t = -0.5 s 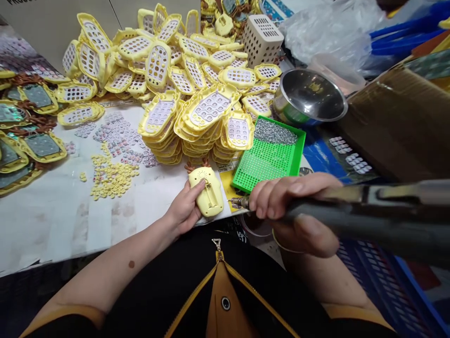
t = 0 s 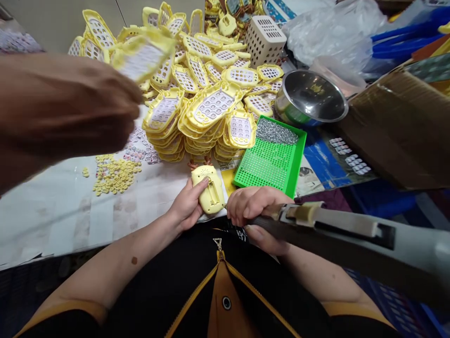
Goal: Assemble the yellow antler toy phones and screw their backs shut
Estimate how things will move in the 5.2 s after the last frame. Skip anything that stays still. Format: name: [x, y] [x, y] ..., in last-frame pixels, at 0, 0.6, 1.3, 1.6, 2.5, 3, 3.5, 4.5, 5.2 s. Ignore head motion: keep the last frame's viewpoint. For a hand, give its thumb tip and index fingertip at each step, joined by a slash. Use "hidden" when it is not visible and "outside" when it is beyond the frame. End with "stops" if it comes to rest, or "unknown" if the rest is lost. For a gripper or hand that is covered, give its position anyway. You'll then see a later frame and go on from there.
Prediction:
yellow antler toy phone: [208, 189] [209, 190] [209, 189] [209, 188] [209, 190] [207, 192] [172, 204] [138, 200] [160, 210]
grey electric screwdriver: [352, 239] [392, 170] [342, 137] [373, 185] [307, 243] [429, 243] [434, 212] stops
left hand: [209, 178]/[207, 172] [213, 180]/[208, 173] [213, 179]/[210, 170] [212, 179]/[208, 171] [212, 180]/[208, 173] [209, 190]/[210, 176] [164, 212]/[174, 185] [111, 176]/[136, 182] [142, 197]/[155, 188]
right hand: [242, 231]/[250, 222] [301, 179]/[305, 158] [268, 150]/[270, 140] [305, 189]/[308, 169] [221, 240]/[229, 231] [273, 230]/[268, 190] [199, 259]/[197, 206] [151, 226]/[142, 205] [167, 215]/[161, 208]

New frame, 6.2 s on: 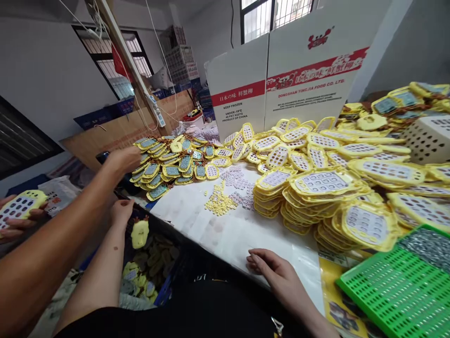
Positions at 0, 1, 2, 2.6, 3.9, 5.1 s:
yellow antler phone back with circuit board: hidden [171, 173] [234, 214] [234, 215] [237, 226] [252, 224]
yellow phone front shell with keypad: [321, 182] [321, 182] [321, 182] [311, 177] [268, 236] [258, 227]
left hand: [141, 185]/[140, 183] [191, 172]/[181, 163] [226, 214]/[240, 215] [226, 198]/[246, 209] [227, 205]/[253, 228] [263, 235]/[261, 215]
right hand: [253, 256]/[246, 255] [253, 248]/[251, 251] [238, 218]/[244, 225] [319, 187]/[311, 190] [255, 243]/[262, 232] [246, 242]/[258, 217]

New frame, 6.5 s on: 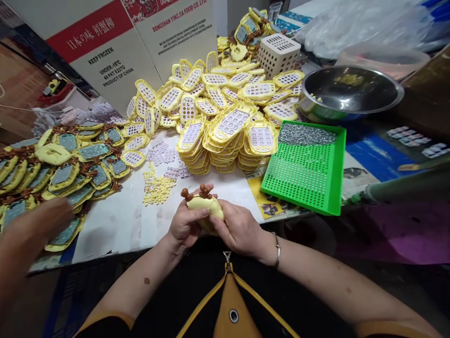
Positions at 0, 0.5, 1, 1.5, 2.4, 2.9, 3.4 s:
yellow antler phone back with circuit board: [205, 208] [206, 210] [210, 220] [203, 214] [211, 195] [210, 193] [216, 208]
yellow phone front shell with keypad: [208, 214] [214, 205] [215, 219] [208, 209] [212, 205] [212, 202] [216, 210]
left hand: [208, 210]/[209, 188] [210, 221]/[211, 200] [227, 230]/[221, 217] [200, 215]/[202, 191] [206, 200]/[207, 185] [201, 201]/[206, 189] [209, 215]/[214, 206]
right hand: [211, 219]/[207, 207] [212, 219]/[204, 209] [212, 203]/[214, 213] [209, 207]/[199, 198] [220, 202]/[214, 191] [219, 195]/[216, 182] [216, 211]/[218, 204]

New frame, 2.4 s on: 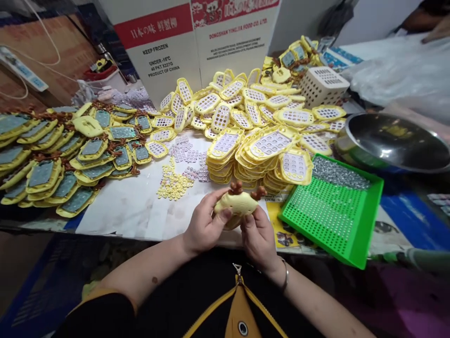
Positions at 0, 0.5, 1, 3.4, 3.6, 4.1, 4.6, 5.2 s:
grey electric screwdriver: [427, 260] [427, 260] [427, 260] outside outside outside outside outside
yellow antler phone back with circuit board: [236, 206] [233, 203] [233, 219] [262, 221] [264, 223] [265, 222] [266, 222] [266, 226]
yellow phone front shell with keypad: [235, 216] [234, 213] [233, 222] [262, 221] [264, 223] [265, 222] [266, 222] [266, 226]
left hand: [233, 210]/[234, 194] [226, 209]/[229, 198] [225, 225]/[230, 216] [268, 214]/[269, 204] [274, 216]/[274, 206] [277, 214]/[272, 209] [279, 220]/[275, 210] [281, 224]/[276, 210]
right hand: [242, 215]/[236, 202] [242, 208]/[239, 193] [234, 222]/[237, 216] outside outside/[449, 207] [347, 186]/[346, 177] [368, 200]/[383, 190] unknown

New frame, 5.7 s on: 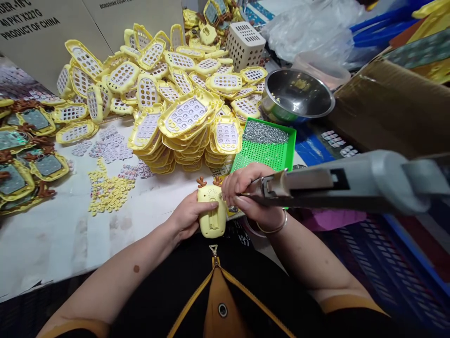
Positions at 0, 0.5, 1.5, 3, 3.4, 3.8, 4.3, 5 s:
grey electric screwdriver: [330, 185] outside [433, 180] [363, 258] hidden outside outside outside
yellow antler phone back with circuit board: [212, 210] [226, 221] [226, 215] hidden [222, 231] [245, 216] [242, 202] [213, 214]
yellow phone front shell with keypad: [212, 210] [226, 221] [226, 215] hidden [222, 231] [245, 216] [242, 202] [213, 214]
left hand: [223, 204]/[220, 192] [238, 215]/[236, 200] [232, 209]/[233, 203] unknown
right hand: [231, 204]/[237, 195] [328, 187]/[345, 176] [311, 176]/[320, 170] [234, 249]/[243, 239] [262, 266]/[264, 267] [348, 188]/[370, 182] [346, 193]/[368, 184] [321, 179]/[333, 167]

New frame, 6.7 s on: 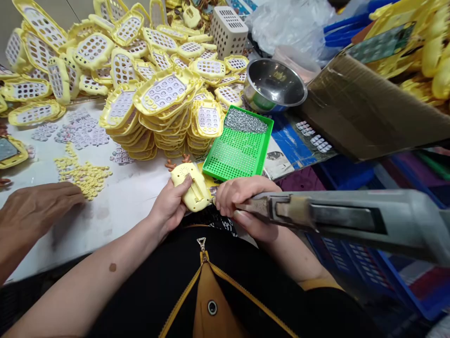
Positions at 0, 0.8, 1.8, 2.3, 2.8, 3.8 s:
grey electric screwdriver: [337, 216] [373, 163] [318, 213] [269, 234] [297, 229] [278, 233]
yellow antler phone back with circuit board: [192, 187] [187, 181] [188, 182] [187, 184] [186, 196] [184, 190]
yellow phone front shell with keypad: [192, 187] [187, 181] [188, 182] [187, 184] [186, 196] [184, 190]
left hand: [194, 174]/[192, 170] [186, 171]/[186, 166] [187, 171]/[185, 168] [184, 171]/[185, 169] [202, 202]/[190, 181] [187, 185]/[183, 178]
right hand: [229, 214]/[236, 202] [289, 163]/[297, 154] [266, 210]/[269, 197] [211, 225]/[207, 217] [233, 219]/[234, 201] [226, 231]/[223, 213]

